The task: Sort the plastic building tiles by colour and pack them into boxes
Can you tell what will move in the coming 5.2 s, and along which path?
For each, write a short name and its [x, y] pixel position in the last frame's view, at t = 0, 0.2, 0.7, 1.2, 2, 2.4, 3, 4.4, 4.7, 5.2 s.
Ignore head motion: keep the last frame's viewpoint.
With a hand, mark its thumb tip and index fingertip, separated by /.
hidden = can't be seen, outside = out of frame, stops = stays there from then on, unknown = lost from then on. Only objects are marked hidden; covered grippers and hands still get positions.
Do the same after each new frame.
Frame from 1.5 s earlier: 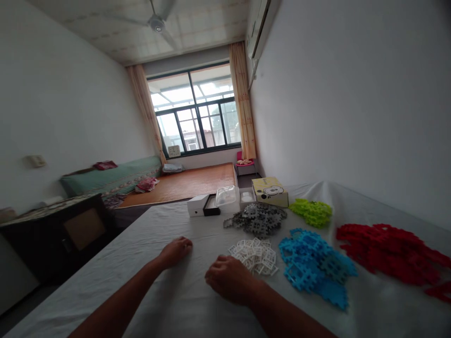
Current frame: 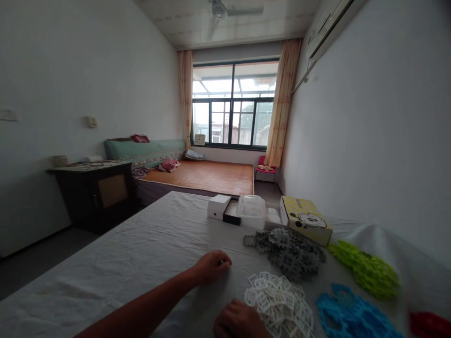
black cardboard box: [233, 212] [233, 212] [235, 212] [231, 218] [230, 233] [224, 228] [230, 228] [229, 259] [241, 240] [230, 258]
white foam slab: [233, 208] [233, 208] [234, 207] [231, 214] [230, 227] [224, 223] [231, 223] hidden [215, 285] [204, 335]
left hand: [227, 263]/[230, 265] [228, 240]/[232, 237] [231, 221]/[233, 215] [229, 226]/[230, 225] [231, 232]/[230, 230] [246, 224]/[251, 217] [234, 235]/[231, 236] [201, 270]/[200, 275] [201, 264]/[199, 270] [211, 263]/[217, 252]
right hand: [215, 334]/[219, 332] [214, 336]/[218, 331] [213, 334]/[218, 330] [215, 333]/[219, 331] [223, 334]/[218, 337] [215, 336]/[216, 331] [218, 335]/[218, 334] [258, 276]/[246, 256] [256, 271]/[259, 247] [242, 274]/[240, 262]

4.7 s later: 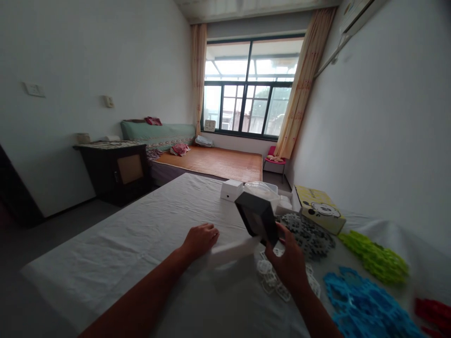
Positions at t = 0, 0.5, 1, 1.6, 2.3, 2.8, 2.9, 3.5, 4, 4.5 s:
black cardboard box: [256, 218] [246, 232] [227, 232] [236, 234] [237, 239] stops
white foam slab: [233, 252] [224, 288] [206, 290] stops
bunch of white plastic tiles: [269, 273] [269, 273] [269, 273] [283, 270] [273, 265] [251, 225] [241, 221] [235, 237] stops
bunch of white plastic tiles: hidden hidden hidden hidden hidden [257, 279] [257, 279] [257, 279] [273, 275] [270, 259]
left hand: [218, 235]/[215, 240] [229, 234]/[233, 226] [216, 227]/[220, 221] [226, 230]/[229, 221] [223, 235]/[229, 233] [224, 237]/[230, 226] [225, 236]/[228, 221] [227, 235]/[229, 224] stops
right hand: [270, 244]/[274, 225] [258, 245]/[255, 236] [225, 303]/[220, 282] [258, 286]/[257, 258] [270, 268]/[266, 265] [247, 227]/[249, 227] [237, 223]/[239, 224] [280, 268]/[277, 249] [277, 284]/[273, 266] [284, 261]/[283, 254]

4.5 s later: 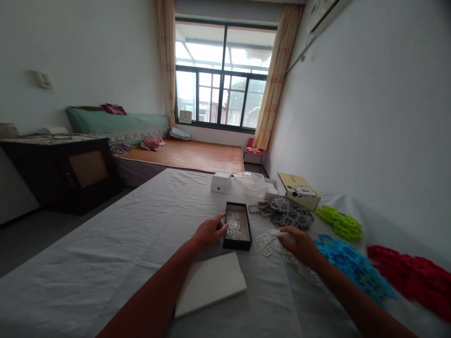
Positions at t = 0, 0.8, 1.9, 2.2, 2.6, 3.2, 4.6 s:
bunch of white plastic tiles: [275, 238] [234, 222] [237, 225] [237, 225] [237, 225] [237, 225] hidden
bunch of white plastic tiles: hidden [278, 247] [278, 247] [278, 247] [274, 247] [262, 247] [235, 214]
right hand: [281, 239]/[278, 233] [237, 207]/[240, 203] [306, 246]/[294, 237] [313, 265]/[302, 254] [283, 250]/[279, 240] [257, 254]/[255, 246] [234, 209]/[238, 207]

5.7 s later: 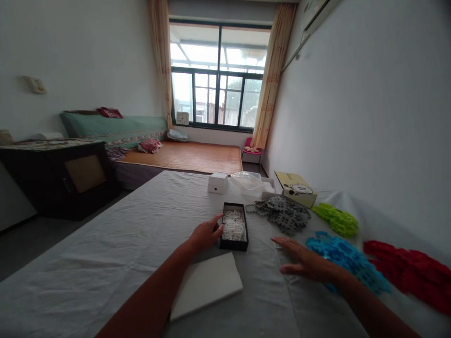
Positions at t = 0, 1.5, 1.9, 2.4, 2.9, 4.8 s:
black cardboard box: [234, 227] [234, 227] [233, 223] [230, 229] [230, 229] outside
white foam slab: [207, 284] [236, 249] [257, 219] [241, 225] [238, 224] outside
left hand: [223, 227]/[224, 215] [213, 219]/[217, 214] [224, 239]/[226, 236] [232, 260]/[242, 252] [220, 235]/[219, 206] unknown
right hand: [286, 271]/[274, 242] [257, 272]/[245, 240] [266, 237]/[265, 219] [244, 239]/[246, 227] [242, 236]/[245, 225] outside

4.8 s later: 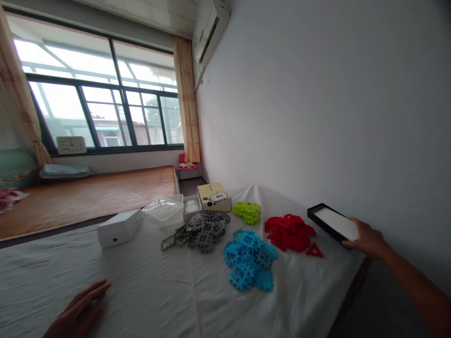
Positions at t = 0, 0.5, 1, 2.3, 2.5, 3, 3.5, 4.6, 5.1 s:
black cardboard box: [333, 225] [319, 232] [323, 231] stops
white foam slab: [338, 223] [324, 229] stops
clear plastic lid: [163, 207] [163, 207] [163, 207] [131, 268] [111, 292] outside stops
clear plastic container: [169, 217] [169, 217] [169, 217] [169, 217] [169, 217] [168, 214] [165, 220] [183, 304] [185, 305]
right hand: [347, 235]/[351, 218] [337, 240]/[333, 225] unknown

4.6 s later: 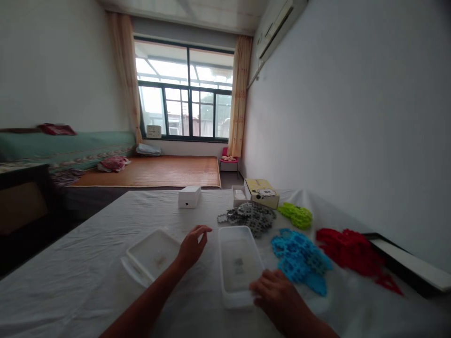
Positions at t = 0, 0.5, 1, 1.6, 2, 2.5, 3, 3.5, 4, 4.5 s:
bunch of red plastic tiles: [349, 249] [349, 249] [340, 244] [339, 240] [344, 227] [240, 250] [231, 254] stops
bunch of red plastic tiles: hidden hidden hidden hidden [346, 253] [346, 253] [346, 253] [342, 246] [338, 241] [339, 243]
left hand: [206, 234]/[212, 232] [221, 235]/[221, 231] [220, 238]/[220, 234] stops
right hand: [256, 299]/[253, 293] [341, 240]/[349, 226] [327, 244]/[331, 229] [339, 238]/[330, 225] [348, 228]/[335, 214] [241, 248]/[228, 246] [278, 236]/[272, 222] [346, 261]/[351, 236] [352, 261]/[346, 243] [357, 260]/[345, 243]

